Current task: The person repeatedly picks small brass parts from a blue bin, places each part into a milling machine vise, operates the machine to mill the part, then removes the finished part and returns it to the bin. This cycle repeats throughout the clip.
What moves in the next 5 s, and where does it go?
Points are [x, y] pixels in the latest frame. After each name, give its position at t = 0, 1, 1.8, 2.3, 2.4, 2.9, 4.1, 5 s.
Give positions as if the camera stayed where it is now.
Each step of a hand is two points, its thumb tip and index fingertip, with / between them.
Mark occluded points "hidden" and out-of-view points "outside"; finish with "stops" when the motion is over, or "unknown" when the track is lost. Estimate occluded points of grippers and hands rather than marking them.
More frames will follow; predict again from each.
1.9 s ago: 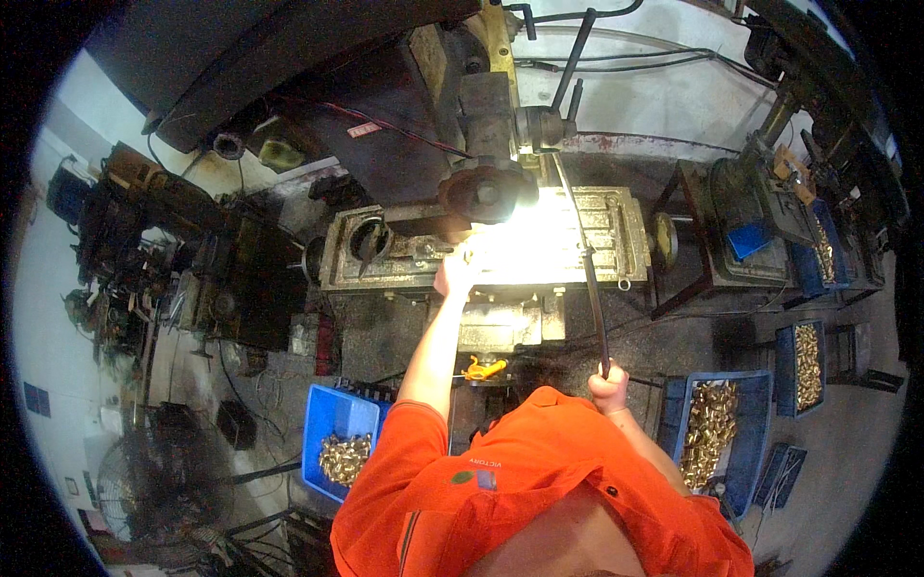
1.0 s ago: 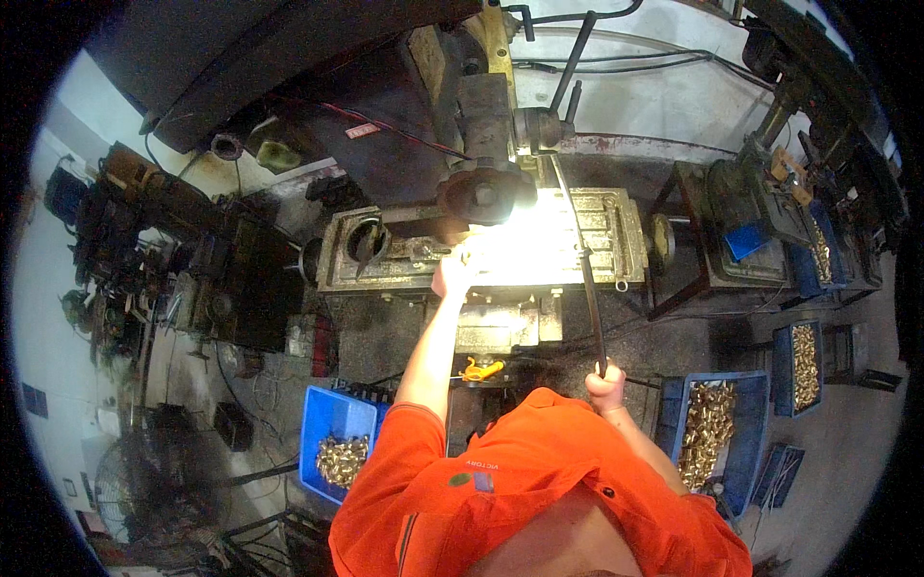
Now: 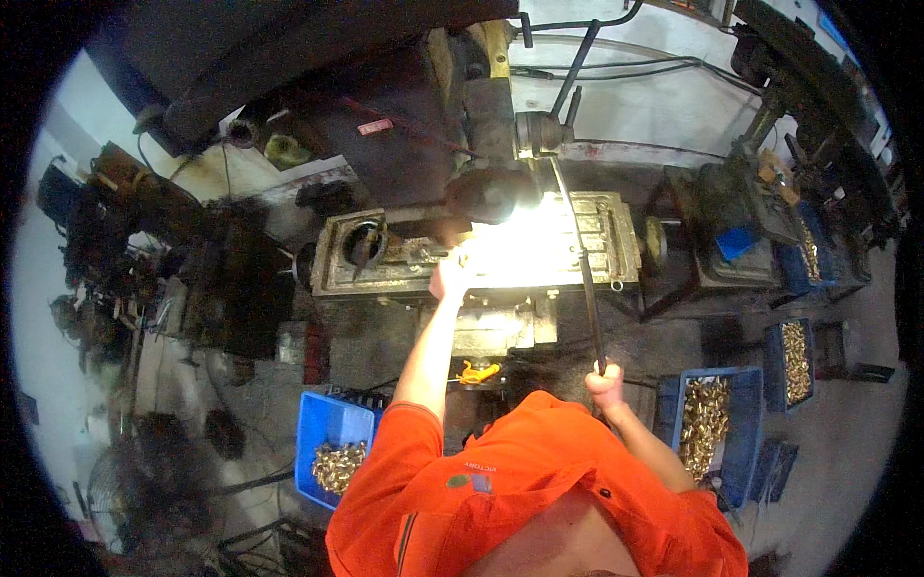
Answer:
long black machine feed lever: [585, 265] [677, 118] stops
yellow air blow gun: [478, 374] [478, 374] [478, 374] [478, 374] [476, 370] [483, 372] [524, 294] [510, 379]
small brass part: [463, 260] [468, 262] [589, 363] hidden hidden hidden hidden hidden
left hand: [475, 258]/[459, 272] [475, 258]/[469, 254] [587, 367]/[585, 355] [475, 362]/[467, 355] [460, 367]/[453, 364] [476, 369]/[464, 367] [454, 359]/[460, 354] [500, 389]/[503, 372]
right hand: [593, 376]/[598, 378] [648, 426]/[643, 410] [598, 371]/[586, 355] [685, 423]/[685, 420] [687, 427]/[685, 427] [666, 412]/[672, 401] [528, 309]/[529, 292] [523, 391]/[521, 381]

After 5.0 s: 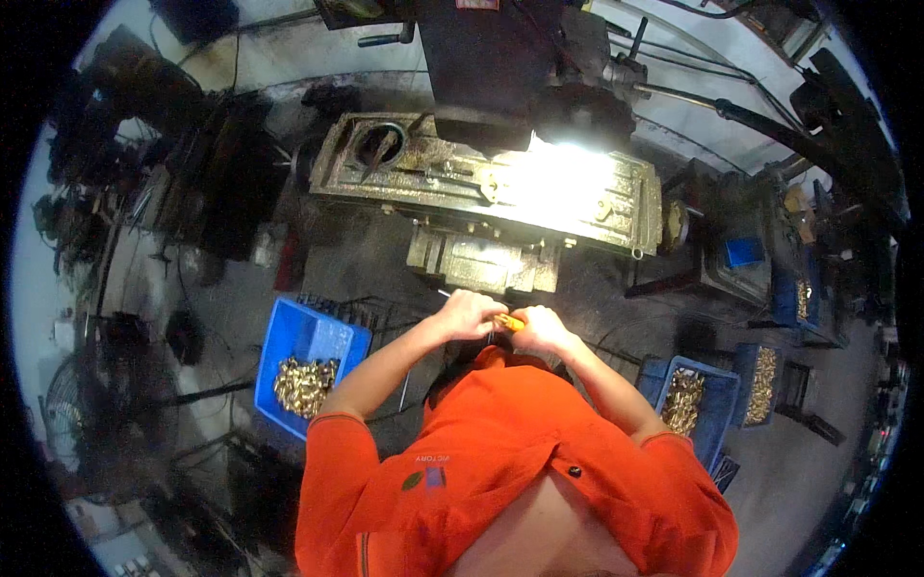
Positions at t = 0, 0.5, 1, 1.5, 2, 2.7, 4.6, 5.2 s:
long black machine feed lever: [758, 124] [758, 124] [758, 124] [758, 124] [758, 124] [758, 124] [758, 124] [669, 256]
yellow air blow gun: [507, 320] [475, 311] stops
small brass part: hidden hidden hidden hidden hidden [495, 293] [495, 187] [493, 185]
left hand: [497, 328]/[503, 310] [459, 313]/[458, 309] [329, 330]/[326, 325] [345, 370]/[345, 365] [339, 361]/[332, 359] [504, 295]/[496, 287] [508, 192]/[489, 191] [504, 186]/[491, 179]
right hand: [519, 336]/[517, 324] [571, 358]/[564, 347] [555, 336]/[548, 329] [532, 347]/[528, 339] [534, 351]/[529, 342] [518, 310]/[500, 283] unknown

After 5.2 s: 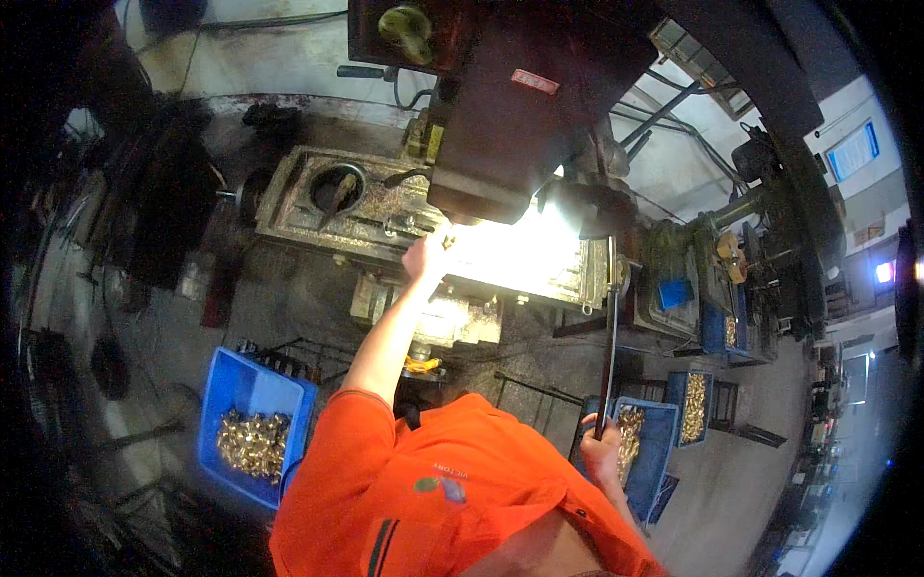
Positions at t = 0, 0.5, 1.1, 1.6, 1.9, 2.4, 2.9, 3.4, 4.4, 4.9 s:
long black machine feed lever: [612, 310] [584, 302] [566, 298] [562, 293] [563, 291] [558, 289] stops
left hand: [459, 243]/[445, 235] [451, 247]/[428, 254] stops
right hand: [591, 436]/[589, 425] [570, 426]/[570, 429] [558, 420]/[561, 420] [554, 411]/[559, 412] [554, 408]/[560, 411] [547, 403]/[552, 406] [545, 399]/[551, 402] stops

